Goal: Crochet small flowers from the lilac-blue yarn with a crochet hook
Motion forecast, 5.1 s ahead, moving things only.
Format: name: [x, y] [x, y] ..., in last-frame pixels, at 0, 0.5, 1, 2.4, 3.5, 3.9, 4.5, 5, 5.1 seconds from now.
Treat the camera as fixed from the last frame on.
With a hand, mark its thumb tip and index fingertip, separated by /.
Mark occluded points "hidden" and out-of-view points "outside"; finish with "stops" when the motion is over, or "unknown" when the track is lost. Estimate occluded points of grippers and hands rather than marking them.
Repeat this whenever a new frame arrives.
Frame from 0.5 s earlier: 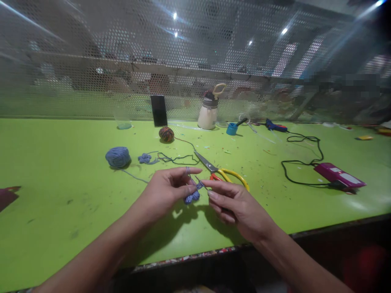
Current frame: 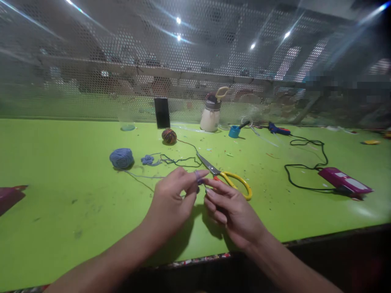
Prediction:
lilac-blue crochet flower in progress: [199, 184] [196, 199] [195, 198] [199, 189] [198, 197] [201, 192] [195, 195] [196, 197] [198, 198]
crochet hook: [206, 188] [216, 191] [226, 196] [209, 189] [225, 197] [221, 196] [215, 195] [223, 202] [222, 202]
left hand: [198, 186]/[208, 171] [207, 188]/[204, 168] [205, 188]/[203, 170] [195, 191]/[211, 161] [203, 185]/[200, 163] [202, 186]/[199, 159] [202, 187]/[190, 152] [203, 186]/[199, 159] [203, 188]/[205, 164]
right hand: [206, 191]/[199, 181] [213, 197]/[208, 179] [223, 199]/[212, 191] [206, 192]/[196, 180] [225, 201]/[204, 193] [226, 200]/[201, 186] [210, 200]/[198, 188] [221, 206]/[203, 194] [219, 207]/[202, 193]

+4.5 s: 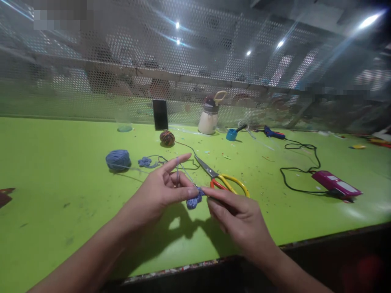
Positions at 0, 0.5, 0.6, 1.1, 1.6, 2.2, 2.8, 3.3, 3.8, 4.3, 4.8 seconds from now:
crochet hook: [214, 199] [222, 205] [221, 205] [212, 196] [210, 197] [206, 196] [216, 198] [227, 202] [224, 205] [210, 197] [209, 194]
left hand: [201, 190]/[188, 154] [202, 189]/[198, 161] [203, 191]/[203, 167] [205, 198]/[208, 180] [204, 191]/[202, 170] [194, 193]/[211, 176] [205, 193]/[201, 164] [204, 193]/[201, 166] [203, 194]/[202, 169] [204, 195]/[207, 176] [191, 190]/[212, 172]
right hand: [209, 203]/[197, 191] [220, 210]/[202, 198] [218, 210]/[201, 196] [213, 204]/[204, 189] [209, 203]/[200, 189] [204, 199]/[197, 189] [216, 204]/[207, 190] [225, 204]/[212, 197] [219, 209]/[209, 202] [210, 203]/[201, 188] [202, 191]/[197, 179]

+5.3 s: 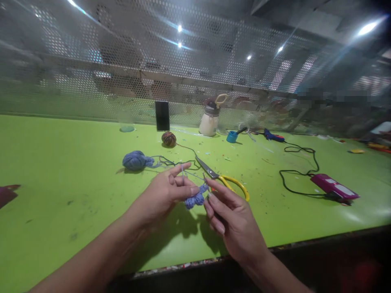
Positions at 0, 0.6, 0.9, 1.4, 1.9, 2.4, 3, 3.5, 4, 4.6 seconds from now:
lilac-blue crochet flower in progress: [196, 198] [197, 199] [196, 200] [196, 203] [200, 189] [195, 197] [199, 202] [199, 201] [196, 197] [200, 199]
crochet hook: [209, 190] [211, 193] [215, 196] [224, 204] [213, 195] [218, 202] [221, 205] [213, 198] [211, 193] [211, 195]
left hand: [206, 187]/[188, 163] [202, 194]/[192, 166] [200, 194]/[192, 166] [205, 194]/[196, 166] [202, 191]/[205, 159] [204, 190]/[188, 156] [205, 194]/[204, 168] [204, 197]/[207, 173] [200, 193]/[204, 170] [208, 190]/[195, 161]
right hand: [208, 195]/[203, 180] [214, 200]/[203, 188] [218, 203]/[204, 192] [230, 208]/[204, 199] [212, 200]/[200, 189] [212, 203]/[200, 191] [218, 210]/[202, 196] [214, 205]/[203, 192] [210, 198]/[201, 186] [210, 201]/[201, 188]

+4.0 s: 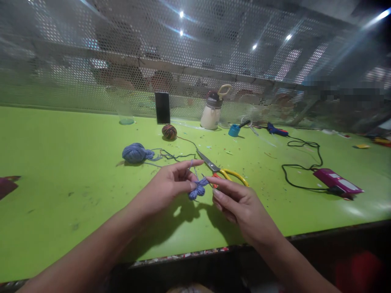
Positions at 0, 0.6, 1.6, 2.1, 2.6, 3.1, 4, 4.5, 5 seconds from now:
lilac-blue crochet flower in progress: [197, 190] [201, 192] [203, 182] [201, 197] [201, 199] [201, 198] [200, 196] [202, 198] [202, 192]
crochet hook: [212, 186] [213, 188] [211, 187] [221, 192] [232, 198] [233, 199] [214, 190] [215, 187] [216, 186]
left hand: [202, 186]/[205, 163] [209, 183]/[196, 154] [201, 180]/[195, 146] [210, 190]/[194, 154] [209, 192]/[196, 153] [209, 193]/[197, 155] [212, 188]/[201, 161] [210, 192]/[200, 155] [206, 187]/[194, 149]
right hand: [211, 191]/[203, 179] [211, 194]/[202, 182] [210, 190]/[205, 179] [220, 198]/[212, 182] [230, 200]/[215, 191] [233, 203]/[218, 193] [215, 196]/[207, 186] [214, 193]/[202, 177] [216, 193]/[205, 177]

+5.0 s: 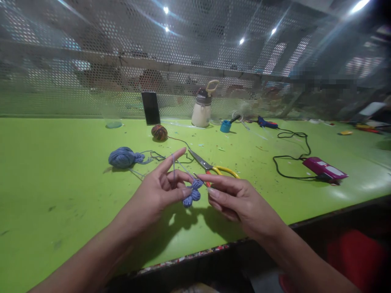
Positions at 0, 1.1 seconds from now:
left hand: [196, 189]/[183, 150] [185, 190]/[200, 157]
right hand: [207, 193]/[195, 178] [198, 188]/[190, 180]

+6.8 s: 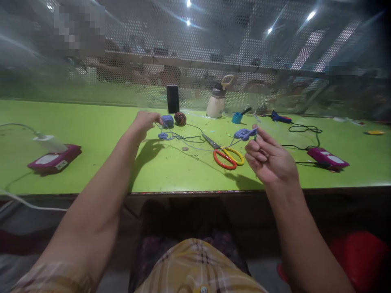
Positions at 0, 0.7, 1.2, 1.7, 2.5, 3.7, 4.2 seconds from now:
lilac-blue crochet flower in progress: [244, 134] [265, 146] [235, 138] [239, 124] [223, 127] [202, 123] [195, 122]
crochet hook: [256, 137] [274, 148] [243, 139] [247, 123] [231, 126] [209, 122] [203, 119]
left hand: [162, 113]/[163, 117] [130, 116]/[133, 106] [76, 60]/[108, 79] [115, 104]/[118, 95] [112, 102]/[135, 123] [156, 100]/[169, 108] [159, 98]/[169, 110]
right hand: [253, 140]/[255, 126] [270, 153]/[276, 145] [241, 142]/[242, 133] [244, 129]/[246, 120] [230, 129]/[229, 123] [208, 122]/[207, 117] [202, 120]/[201, 114]

